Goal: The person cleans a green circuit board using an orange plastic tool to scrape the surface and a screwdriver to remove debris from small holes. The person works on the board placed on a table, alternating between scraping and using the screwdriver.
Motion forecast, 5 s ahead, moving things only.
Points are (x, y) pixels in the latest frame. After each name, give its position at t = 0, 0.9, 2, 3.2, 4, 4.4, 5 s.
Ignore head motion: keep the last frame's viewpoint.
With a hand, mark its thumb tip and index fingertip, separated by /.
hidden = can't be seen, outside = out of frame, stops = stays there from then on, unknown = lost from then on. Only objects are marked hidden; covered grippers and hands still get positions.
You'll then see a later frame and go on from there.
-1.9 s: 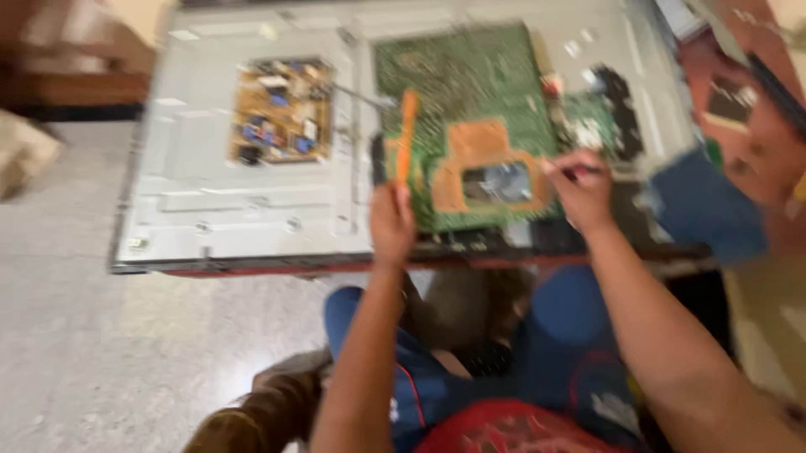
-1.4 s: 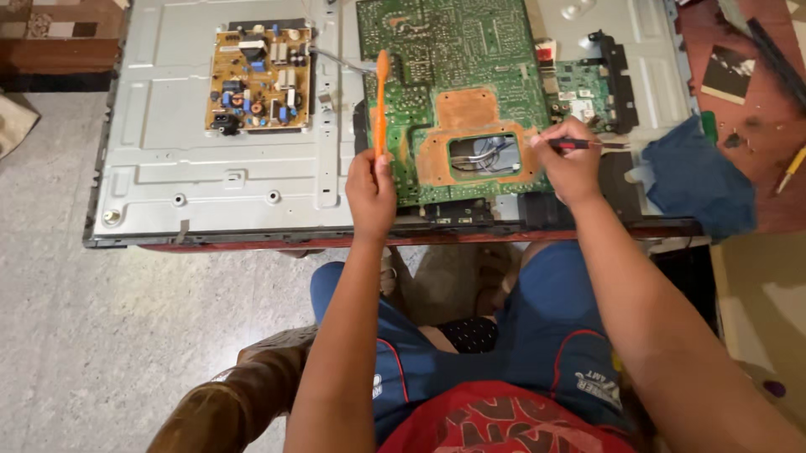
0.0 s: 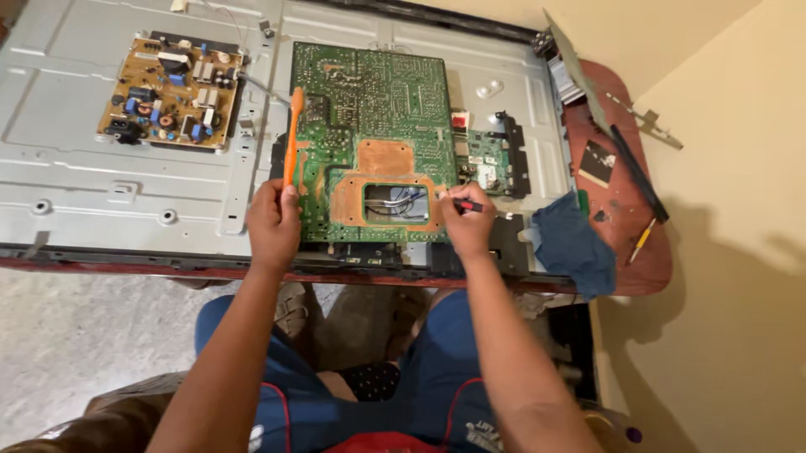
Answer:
red and black handled metal scraper tool: (469, 205) (477, 206) (509, 195) (472, 211) (462, 226) (483, 212) (489, 197)
right hand: (445, 195)/(454, 200) (449, 196)/(459, 201) (506, 186)/(492, 202) (468, 214)/(473, 214) (462, 230)/(465, 228) (494, 202)/(491, 183) (483, 197)/(480, 188)

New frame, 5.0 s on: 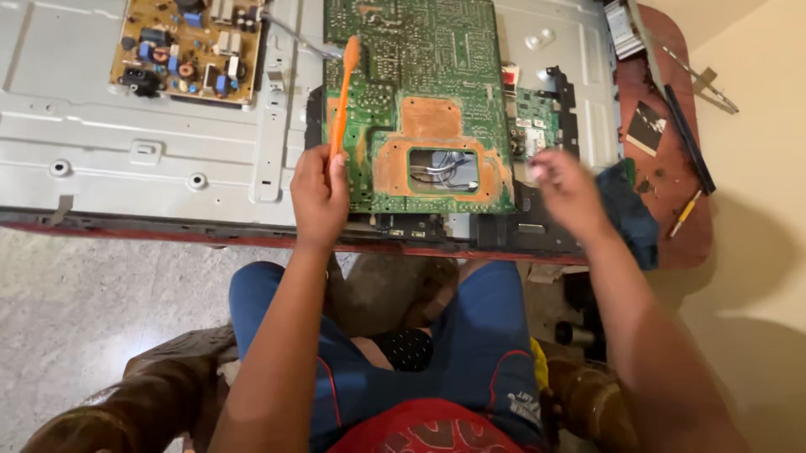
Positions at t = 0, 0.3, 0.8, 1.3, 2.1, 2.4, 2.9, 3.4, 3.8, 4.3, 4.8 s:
large green circuit board: (417, 101) (413, 106) (411, 108) stops
red and black handled metal scraper tool: (542, 172) (554, 178) (536, 191) (510, 186) (502, 186) (500, 185) (500, 189) (496, 191) (501, 188) (494, 186) (495, 188)
right hand: (534, 172)/(532, 161) (556, 182)/(551, 172) (543, 188)/(542, 188) (515, 199)/(503, 175) (513, 205)/(501, 178) (507, 206)/(498, 177) (512, 207)/(498, 179) (497, 212)/(497, 183) (501, 206)/(500, 178) (498, 208)/(491, 179) (494, 205)/(493, 180)

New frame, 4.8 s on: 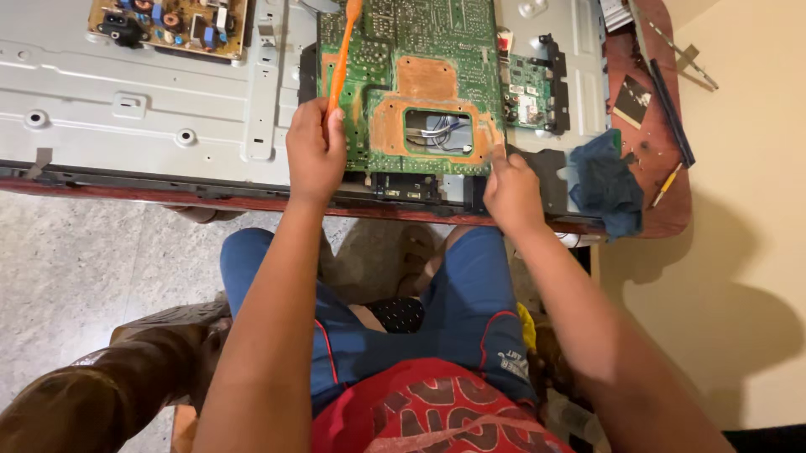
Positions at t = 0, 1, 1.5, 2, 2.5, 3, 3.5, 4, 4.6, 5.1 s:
orange toothbrush: (341, 60) (355, 64) (349, 58) (347, 54) (344, 53) (346, 54) (343, 55) (399, 103) (395, 125) (392, 132)
left hand: (337, 111)/(332, 108) (343, 116)/(338, 112) (341, 113)/(337, 107) (342, 110)/(338, 104) (339, 115)/(335, 104) (337, 114)/(334, 109) (336, 113)/(333, 107) (366, 134)/(365, 121) (365, 145)/(362, 128) (366, 154)/(363, 137)
right hand: (495, 170)/(495, 145) (501, 169)/(502, 145) (494, 170)/(492, 144) (493, 168)/(494, 144) (492, 164)/(494, 146) (494, 163)/(488, 146) (497, 161)/(491, 138) (493, 162)/(486, 144) (490, 164)/(487, 145) (489, 164)/(489, 167)

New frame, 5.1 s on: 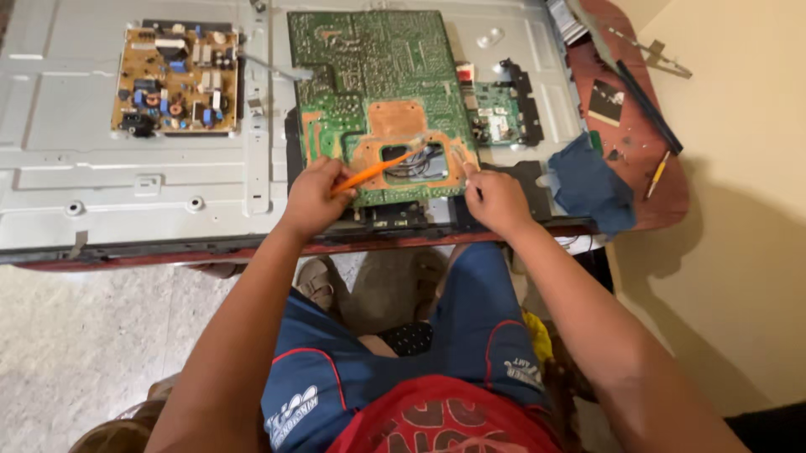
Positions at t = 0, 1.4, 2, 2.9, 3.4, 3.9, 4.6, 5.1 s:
large green circuit board: (378, 103) (376, 104) (376, 99) (385, 103) (385, 103) (387, 108) (394, 103) (394, 103)
orange toothbrush: (373, 171) (375, 175) (376, 163) (374, 153) (372, 153) (370, 155) (251, 162) (287, 178)
red and black handled metal scraper tool: (470, 174) (463, 171) (467, 171) (470, 163) (455, 175) (452, 181) (555, 176) (541, 185)
left hand: (352, 194)/(347, 180) (351, 196)/(346, 182) (353, 189)/(346, 177) (352, 181)/(346, 171) (353, 181)/(347, 171) (351, 182)/(345, 173) (292, 194)/(285, 209) (322, 206)/(322, 212)
right hand: (469, 185)/(471, 188) (465, 185)/(457, 172) (461, 182)/(466, 187) (473, 176)/(467, 162) (457, 187)/(455, 185) (456, 189)/(450, 181) (533, 193)/(542, 171) (536, 196)/(540, 180)

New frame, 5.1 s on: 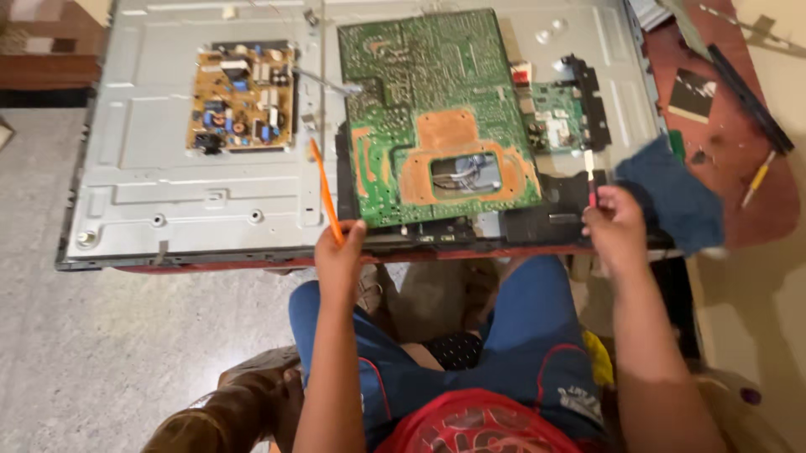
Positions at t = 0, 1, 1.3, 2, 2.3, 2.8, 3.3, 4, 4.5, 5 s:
orange toothbrush: (326, 195) (328, 97) (319, 99) (321, 100) (337, 99) (357, 94) (364, 94) (438, 142) (401, 162) (434, 204)
red and black handled metal scraper tool: (592, 196) (523, 136) (508, 140) (503, 146) (496, 145) (490, 146) (491, 152) (509, 142) (508, 139) (537, 112)
left hand: (360, 223)/(359, 227) (354, 131)/(357, 139) (346, 133)/(352, 144) (345, 130)/(350, 142) (356, 131)/(359, 140) (369, 135)/(366, 139) (373, 134)/(367, 146) (411, 169)/(401, 172) (387, 195)/(378, 200) (405, 234)/(396, 237)
right hand: (586, 208)/(591, 190) (507, 118)/(497, 128) (483, 131)/(490, 130) (477, 135)/(486, 140) (474, 135)/(483, 142) (465, 140)/(474, 146) (471, 144)/(477, 150) (491, 128)/(493, 133) (492, 126)/(495, 130) (535, 104)/(536, 98)

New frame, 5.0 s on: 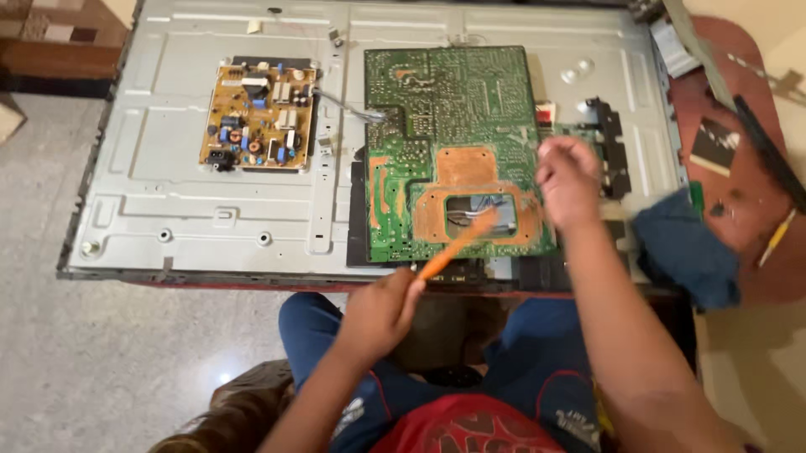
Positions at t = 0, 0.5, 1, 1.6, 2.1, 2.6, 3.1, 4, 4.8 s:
orange toothbrush: (448, 252) (441, 178) (516, 174) (499, 181) (502, 135) (485, 150) (561, 127) (493, 281) (537, 258)
red and black handled metal scraper tool: (554, 161) (567, 198) hidden hidden hidden hidden (563, 193) stops
left hand: (418, 282)/(409, 283) (432, 209)/(444, 222) (492, 228)/(476, 223) (433, 211)/(415, 181) (416, 214)/(413, 189) (407, 208)/(409, 187) (402, 211)/(405, 189) (402, 209)/(401, 204) (399, 209)/(399, 206)
right hand: (552, 153)/(553, 148) (558, 203)/(569, 202) (515, 173)/(507, 175) (509, 189)/(508, 179) (505, 151)/(499, 140) (493, 154)/(488, 150) (553, 156)/(556, 153) (500, 295)/(497, 288) (549, 290)/(544, 282)

